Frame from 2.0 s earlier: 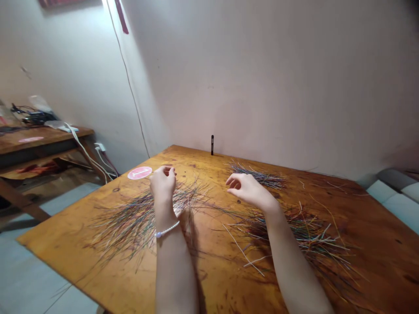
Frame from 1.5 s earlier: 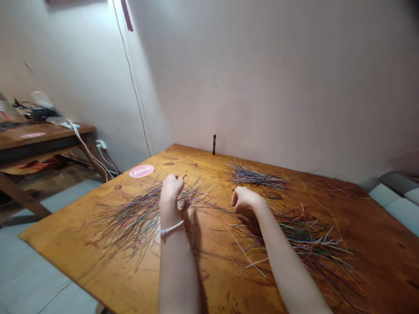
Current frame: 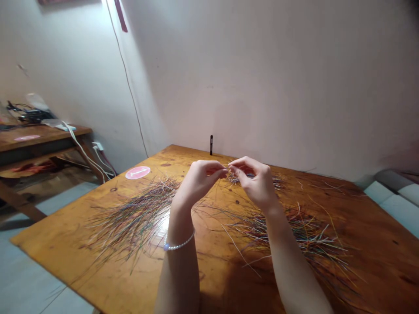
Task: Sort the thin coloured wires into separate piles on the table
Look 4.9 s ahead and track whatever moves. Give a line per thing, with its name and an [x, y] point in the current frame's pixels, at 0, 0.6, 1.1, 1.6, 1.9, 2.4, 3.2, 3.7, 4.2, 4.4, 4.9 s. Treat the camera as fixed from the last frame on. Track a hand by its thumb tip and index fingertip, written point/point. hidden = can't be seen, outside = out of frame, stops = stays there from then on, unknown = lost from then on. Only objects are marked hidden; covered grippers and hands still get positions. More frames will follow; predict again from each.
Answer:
thin coloured wire strands: [224, 170] [213, 178] [180, 184] [182, 185] [182, 184] [234, 185] [198, 185] [205, 182] [213, 171] [226, 167] [231, 169]
left hand: [228, 172]/[231, 177] [215, 173]/[218, 176] [174, 182]/[181, 180] [175, 184]/[182, 180] [179, 183]/[184, 178] [237, 186]/[244, 188] [206, 175]/[210, 176] [212, 174]/[215, 175] [218, 164]/[220, 162] [226, 167]/[228, 165] [233, 173]/[236, 173]
right hand: [232, 168]/[228, 170] [220, 171]/[219, 177] [217, 231]/[208, 227] [215, 224]/[212, 222] [224, 210]/[224, 211] [235, 188]/[234, 196] [212, 197]/[209, 195] [204, 207]/[208, 207] [225, 176]/[222, 179] [231, 169]/[227, 172] [238, 169]/[232, 173]

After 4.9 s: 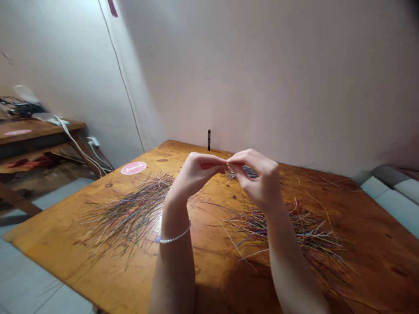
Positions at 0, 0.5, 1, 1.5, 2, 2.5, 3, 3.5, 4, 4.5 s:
thin coloured wire strands: [227, 165] [229, 164] [233, 167] [230, 155] [229, 151] [226, 149] [230, 158] [219, 182] [217, 187] [219, 194]
left hand: [228, 168]/[232, 169] [229, 165]/[233, 168] [231, 162]/[233, 161] [231, 154]/[222, 149] [231, 151]/[214, 149] [230, 150]/[209, 150] [230, 155]/[217, 149] [231, 172]/[232, 175] stops
right hand: [234, 164]/[227, 168] [234, 163]/[229, 164] [234, 162]/[231, 162] [236, 161]/[237, 157] [239, 158]/[243, 159] [243, 156]/[246, 158] [234, 163]/[238, 163] [232, 165]/[235, 164] stops

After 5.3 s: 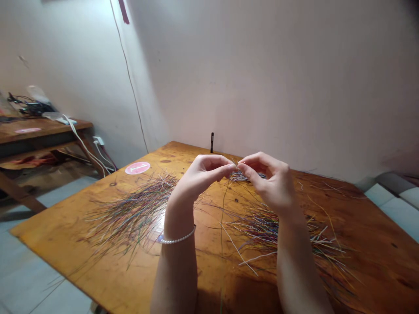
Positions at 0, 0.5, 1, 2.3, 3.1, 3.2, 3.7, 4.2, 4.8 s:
thin coloured wire strands: [225, 194] [232, 175] [233, 178] [216, 198] [238, 166] [239, 165] [234, 152] [240, 161] [238, 163]
left hand: [239, 169]/[237, 175] [235, 171]/[235, 176] [231, 175]/[234, 180] [233, 167]/[232, 175] [238, 165]/[240, 168] [238, 164]/[240, 167] [237, 159]/[226, 159] [235, 162]/[227, 152] [232, 162]/[231, 157]
right hand: [239, 168]/[239, 169] [237, 169]/[238, 176] [235, 175]/[238, 184] [240, 168]/[234, 169] [246, 165]/[241, 168] [246, 165]/[241, 167] stops

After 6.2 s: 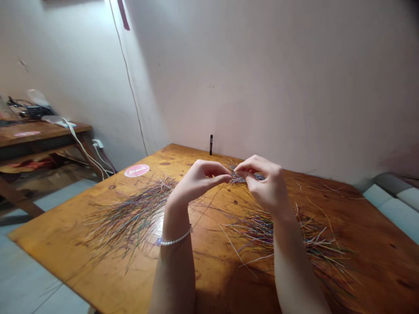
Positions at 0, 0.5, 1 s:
thin coloured wire strands: [217, 191] [213, 192] [235, 164]
left hand: [233, 179]/[233, 181] [232, 173]/[236, 176] [232, 166]/[235, 167]
right hand: [243, 171]/[235, 176] [241, 170]/[238, 174] [246, 164]/[242, 167]

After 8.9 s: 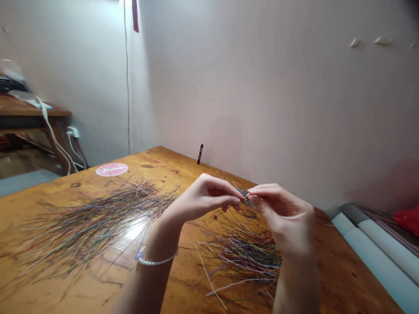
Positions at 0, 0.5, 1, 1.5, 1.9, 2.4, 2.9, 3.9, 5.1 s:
thin coloured wire strands: [244, 201] [237, 204] [237, 212] [237, 205] [229, 208] [234, 206] [243, 207] [244, 206] [243, 197]
left hand: [242, 203]/[245, 203] [244, 203]/[248, 205] [249, 201]/[249, 205] [242, 189]/[242, 194] [241, 192]/[243, 195] [244, 194]/[243, 196] [249, 203]/[250, 197] [254, 199]/[249, 200] [245, 195]/[245, 200]
right hand: [252, 199]/[251, 196] [254, 199]/[254, 198] [254, 198]/[255, 196] [246, 203]/[242, 202] [241, 209]/[230, 208] [239, 206]/[231, 204] [252, 196]/[250, 191] [254, 192]/[261, 181] [259, 193]/[254, 194]

